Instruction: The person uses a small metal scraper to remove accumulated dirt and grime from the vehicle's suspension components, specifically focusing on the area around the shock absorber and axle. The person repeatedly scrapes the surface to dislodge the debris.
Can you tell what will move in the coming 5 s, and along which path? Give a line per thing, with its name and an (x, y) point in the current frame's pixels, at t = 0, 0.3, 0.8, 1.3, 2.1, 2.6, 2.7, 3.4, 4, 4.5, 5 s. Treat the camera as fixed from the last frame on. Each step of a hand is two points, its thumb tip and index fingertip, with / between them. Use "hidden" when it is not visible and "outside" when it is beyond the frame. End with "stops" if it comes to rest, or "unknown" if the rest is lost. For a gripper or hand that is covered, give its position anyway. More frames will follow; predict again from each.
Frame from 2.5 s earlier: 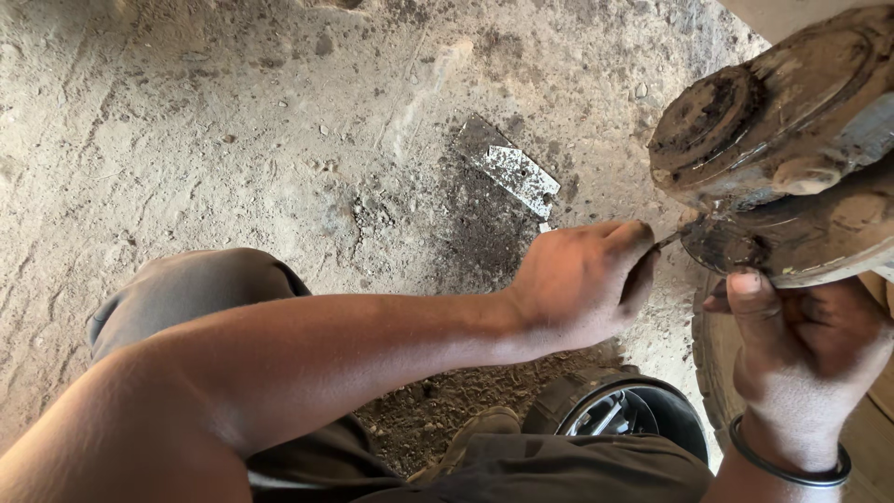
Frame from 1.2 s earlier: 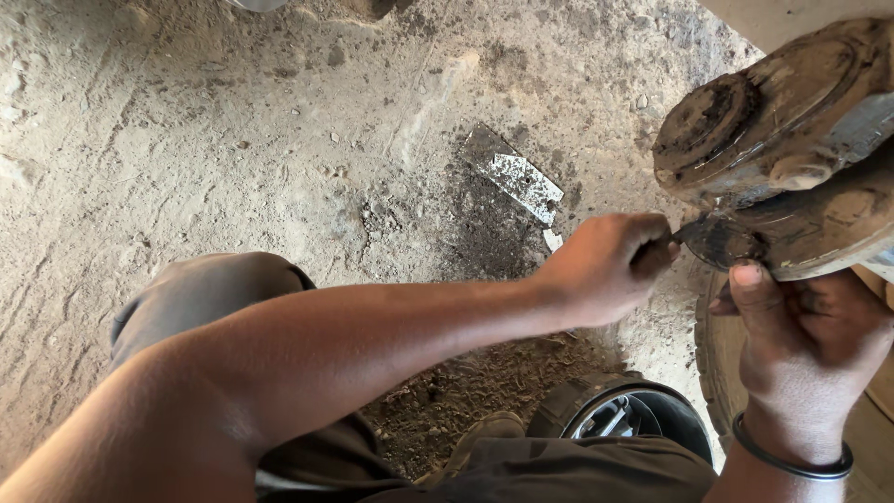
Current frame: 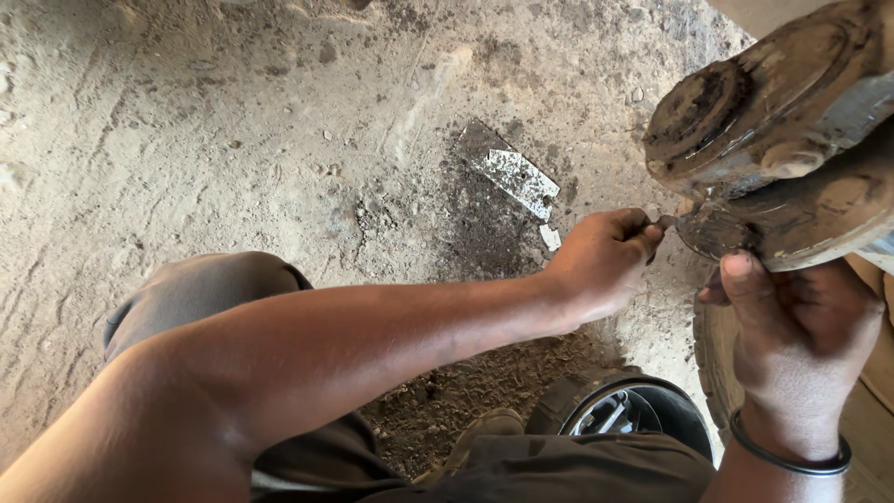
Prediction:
flat metal scraper: (661, 225) (675, 245) (659, 228) (674, 241) (688, 221) (693, 219) (694, 219) (686, 215) (682, 222) stops
left hand: (656, 232)/(669, 253) (682, 248)/(678, 291) (652, 239)/(665, 256) (674, 256)/(681, 299) (683, 230)/(668, 243) (681, 236)/(663, 237) (686, 234)/(664, 238) (642, 242)/(672, 217) (647, 240)/(660, 224) (665, 244)/(666, 237) (670, 246)/(659, 241)
right hand: (739, 250)/(735, 254) (787, 291)/(751, 239) (801, 290)/(757, 235) (793, 270)/(736, 251) (796, 267)/(747, 245) (796, 272)/(753, 248) (794, 269)/(748, 248) (790, 264)/(740, 282) (795, 266)/(748, 259) (788, 272)/(739, 261) (791, 270)/(738, 268)

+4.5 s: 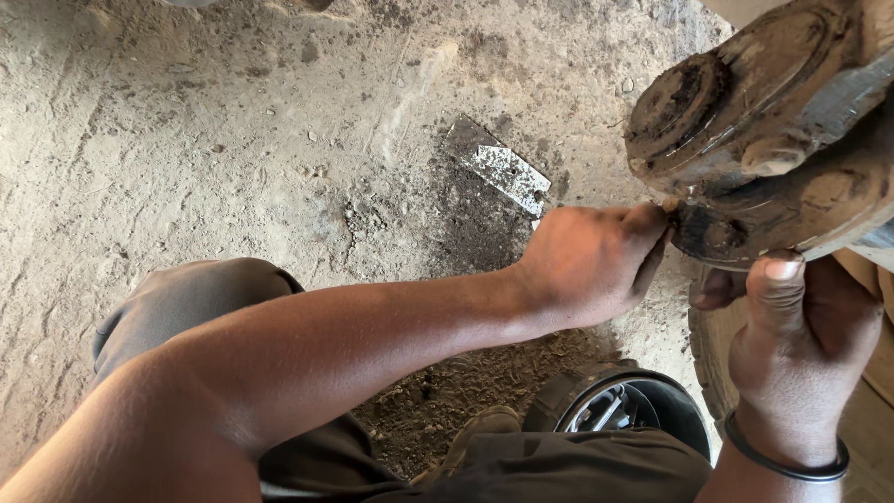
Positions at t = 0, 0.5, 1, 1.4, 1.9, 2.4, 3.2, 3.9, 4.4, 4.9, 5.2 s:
flat metal scraper: (669, 218) (669, 217) (584, 342) (677, 216) (572, 327) (667, 303) outside outside outside outside outside
left hand: (653, 235)/(654, 229) (657, 238)/(647, 233) (670, 236)/(655, 251) (662, 223)/(655, 230) (640, 219)/(631, 266) (751, 231)/(726, 272) (697, 189)/(697, 218) (740, 275)/(699, 235) (717, 278)/(683, 263) stops
right hand: (771, 263)/(725, 251) (775, 260)/(724, 259) (772, 261)/(729, 263) (778, 261)/(726, 259) (748, 260)/(712, 255) (644, 361)/(676, 312) (890, 290)/(873, 277) (892, 218)/(893, 207) (853, 189)/(862, 190) (878, 173)/(881, 176) outside

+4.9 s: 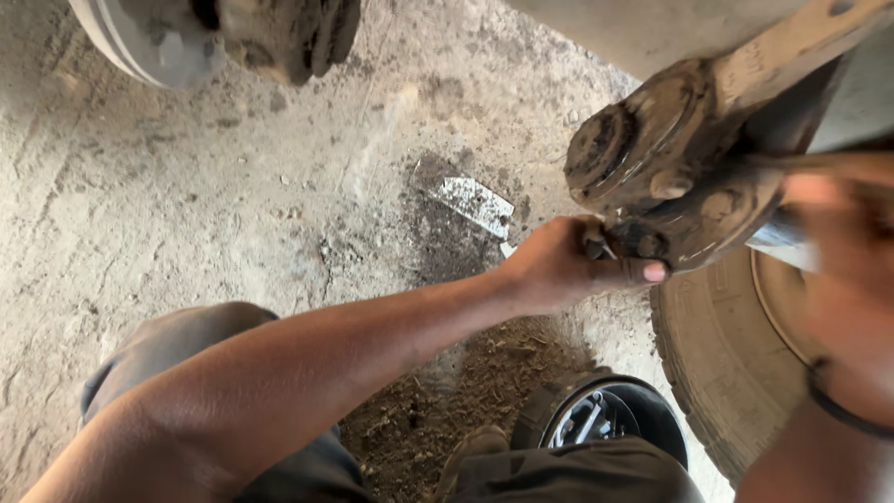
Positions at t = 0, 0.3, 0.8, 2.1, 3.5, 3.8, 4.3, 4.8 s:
flat metal scraper: (827, 165) (834, 144) (848, 128) (819, 146) (819, 161) (825, 175) (851, 150) (870, 123)
right hand: (768, 190)/(773, 192) (793, 165)/(790, 174) (856, 143)/(843, 138) (830, 145)/(819, 173) (778, 138)/(784, 157) (786, 164)/(791, 180) (791, 149)/(799, 163) (787, 122)/(799, 155)

